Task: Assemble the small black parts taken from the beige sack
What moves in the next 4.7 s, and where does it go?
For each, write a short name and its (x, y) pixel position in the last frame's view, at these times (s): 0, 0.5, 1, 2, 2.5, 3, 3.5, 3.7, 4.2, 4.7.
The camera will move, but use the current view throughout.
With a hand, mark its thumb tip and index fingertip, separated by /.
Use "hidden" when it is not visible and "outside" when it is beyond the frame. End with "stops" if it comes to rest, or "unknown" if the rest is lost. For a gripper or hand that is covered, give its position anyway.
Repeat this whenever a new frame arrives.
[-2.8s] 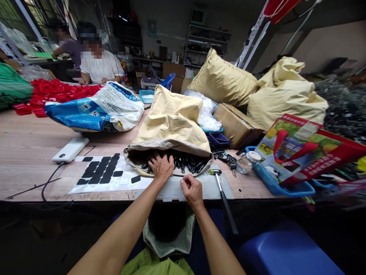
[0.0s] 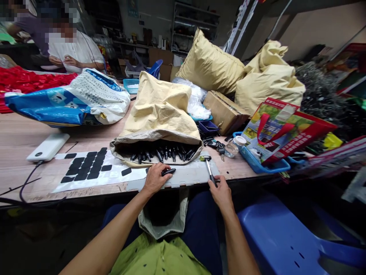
small hammer with black handle: (212, 179) (191, 184) (181, 180) (190, 179) (212, 173) (211, 177) stops
left hand: (170, 174)/(170, 169) (171, 175)/(171, 170) (170, 175)/(169, 167) (170, 174)/(170, 171) (171, 173)/(172, 170) (168, 173)/(171, 172) (170, 173)/(172, 172) (170, 171)/(172, 172) (170, 171)/(168, 178) (171, 171)/(167, 180)
right hand: (210, 180)/(213, 178) (192, 189)/(191, 177) (184, 186)/(182, 171) (196, 183)/(193, 170) (204, 171)/(204, 163) (175, 173)/(174, 177) (175, 177)/(173, 171) (175, 177)/(174, 169) (173, 179)/(173, 173) (173, 177)/(173, 177)

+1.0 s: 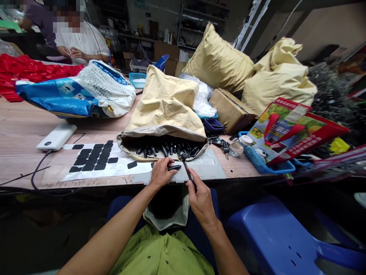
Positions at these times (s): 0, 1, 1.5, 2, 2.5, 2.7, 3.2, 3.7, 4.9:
small hammer with black handle: (189, 176) (200, 175) (221, 170) (223, 173) stops
left hand: (175, 170)/(174, 163) (175, 170)/(175, 166) (176, 168)/(177, 166) (173, 169)/(176, 168) (174, 169)/(177, 167) (175, 167)/(177, 168) (175, 166)/(172, 174) (176, 167)/(172, 175) (162, 154)/(169, 154)
right hand: (190, 182)/(188, 168) (201, 179)/(198, 167) (210, 169)/(210, 160) (180, 169)/(179, 173) (180, 173)/(179, 167) (180, 173)/(179, 165) (178, 174)/(178, 169) (178, 172)/(178, 173) (184, 167)/(182, 172)

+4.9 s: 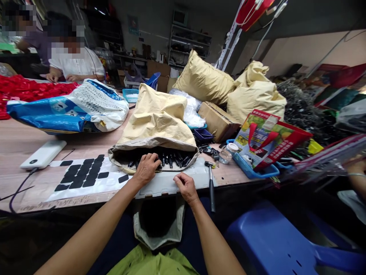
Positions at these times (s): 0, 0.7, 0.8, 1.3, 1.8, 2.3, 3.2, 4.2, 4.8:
small hammer with black handle: (211, 183) (211, 183) (211, 183) (210, 180) (172, 188) (174, 186) (204, 176) (207, 185) (207, 185)
left hand: (154, 165)/(161, 165) (168, 181)/(167, 177) (168, 181)/(167, 177) (167, 180)/(166, 178) (168, 181)/(166, 178) (167, 181)/(166, 178) (166, 173)/(167, 183) (166, 176)/(169, 178) (168, 179)/(170, 177)
right hand: (175, 177)/(174, 182) (189, 172)/(187, 173) (202, 174)/(202, 172) (209, 184)/(215, 183) (180, 194)/(178, 179) (180, 192)/(177, 178) (200, 180)/(201, 170) (170, 176)/(169, 179) (174, 172)/(172, 178)

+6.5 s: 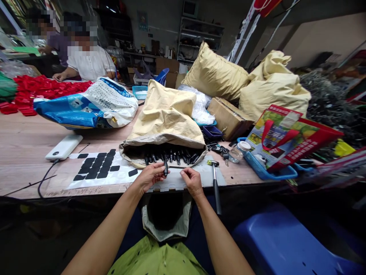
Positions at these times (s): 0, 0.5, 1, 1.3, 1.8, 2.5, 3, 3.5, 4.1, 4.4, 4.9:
small hammer with black handle: (216, 184) (216, 184) (216, 184) (216, 184) (216, 184) (186, 186) (187, 182) (207, 180) (213, 176) (217, 186) (217, 186)
small black plastic part: (166, 168) (173, 169) (173, 168) (173, 172) (175, 173) (172, 173) (175, 174) (175, 174) (174, 169) stops
left hand: (168, 168)/(168, 165) (175, 171)/(173, 166) (174, 174)/(175, 167) (174, 175)/(174, 170) (174, 176)/(173, 173) (174, 177)/(174, 173) (174, 177)/(174, 174) (173, 177)/(174, 173) (170, 168)/(175, 167) stops
right hand: (181, 172)/(182, 175) (182, 172)/(182, 175) (182, 172)/(182, 175) (191, 169)/(189, 171) (212, 183)/(217, 184) (188, 190)/(185, 178) (191, 189)/(185, 176) (210, 184)/(207, 172) (208, 176)/(209, 169) (177, 168)/(177, 172) (174, 168)/(175, 174)

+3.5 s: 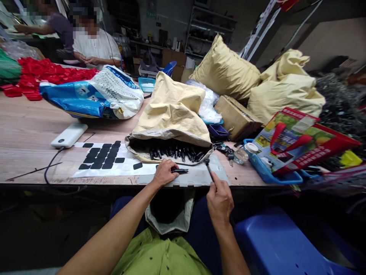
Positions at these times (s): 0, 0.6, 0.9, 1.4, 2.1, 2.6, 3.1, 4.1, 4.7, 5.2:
small hammer with black handle: (213, 180) (219, 175) (223, 186) stops
left hand: (177, 173)/(178, 170) (176, 164)/(180, 163) (176, 166)/(181, 164) (177, 166)/(180, 163) (177, 164)/(176, 164) (176, 168)/(177, 166) (178, 164)/(176, 165) (180, 165)/(176, 169) (179, 166)/(177, 168) (177, 161)/(177, 164)
right hand: (215, 183)/(213, 171) (213, 175)/(214, 168) (183, 164)/(181, 169) (180, 165)/(180, 170) (175, 171)/(177, 174) (175, 172)/(176, 176) (173, 172)/(176, 176) (177, 170)/(179, 176) (177, 172)/(177, 177) (175, 176)/(176, 175)

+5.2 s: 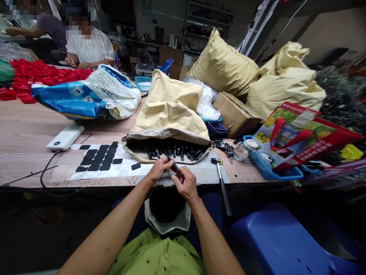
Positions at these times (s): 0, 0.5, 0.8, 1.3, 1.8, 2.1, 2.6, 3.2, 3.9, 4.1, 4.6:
small hammer with black handle: (222, 184) (222, 184) (222, 184) (222, 184) (222, 184) (222, 184) (222, 184) (222, 182) (219, 183) (199, 184) (185, 185)
small black plastic part: (174, 166) (176, 166) (175, 166) (174, 165) (175, 167) (178, 168) (177, 205) hidden hidden hidden hidden
small black plastic part: hidden hidden hidden hidden hidden hidden hidden (157, 159) (176, 171) (176, 170) (174, 169)
left hand: (175, 161)/(176, 163) (178, 162)/(174, 168) (177, 163)/(175, 166) (175, 165)/(176, 164) (176, 168)/(177, 168) (178, 171)/(179, 168) (151, 153)/(148, 154) (160, 161)/(159, 159) (177, 173)/(176, 170) stops
right hand: (173, 176)/(174, 175) (175, 175)/(176, 177) (175, 175)/(177, 176) (175, 176)/(177, 174) (174, 172)/(175, 176) (179, 173)/(178, 178) (176, 206)/(178, 205) (214, 183)/(213, 181) (212, 185)/(214, 180) (195, 188)/(196, 176) (189, 190)/(185, 176)

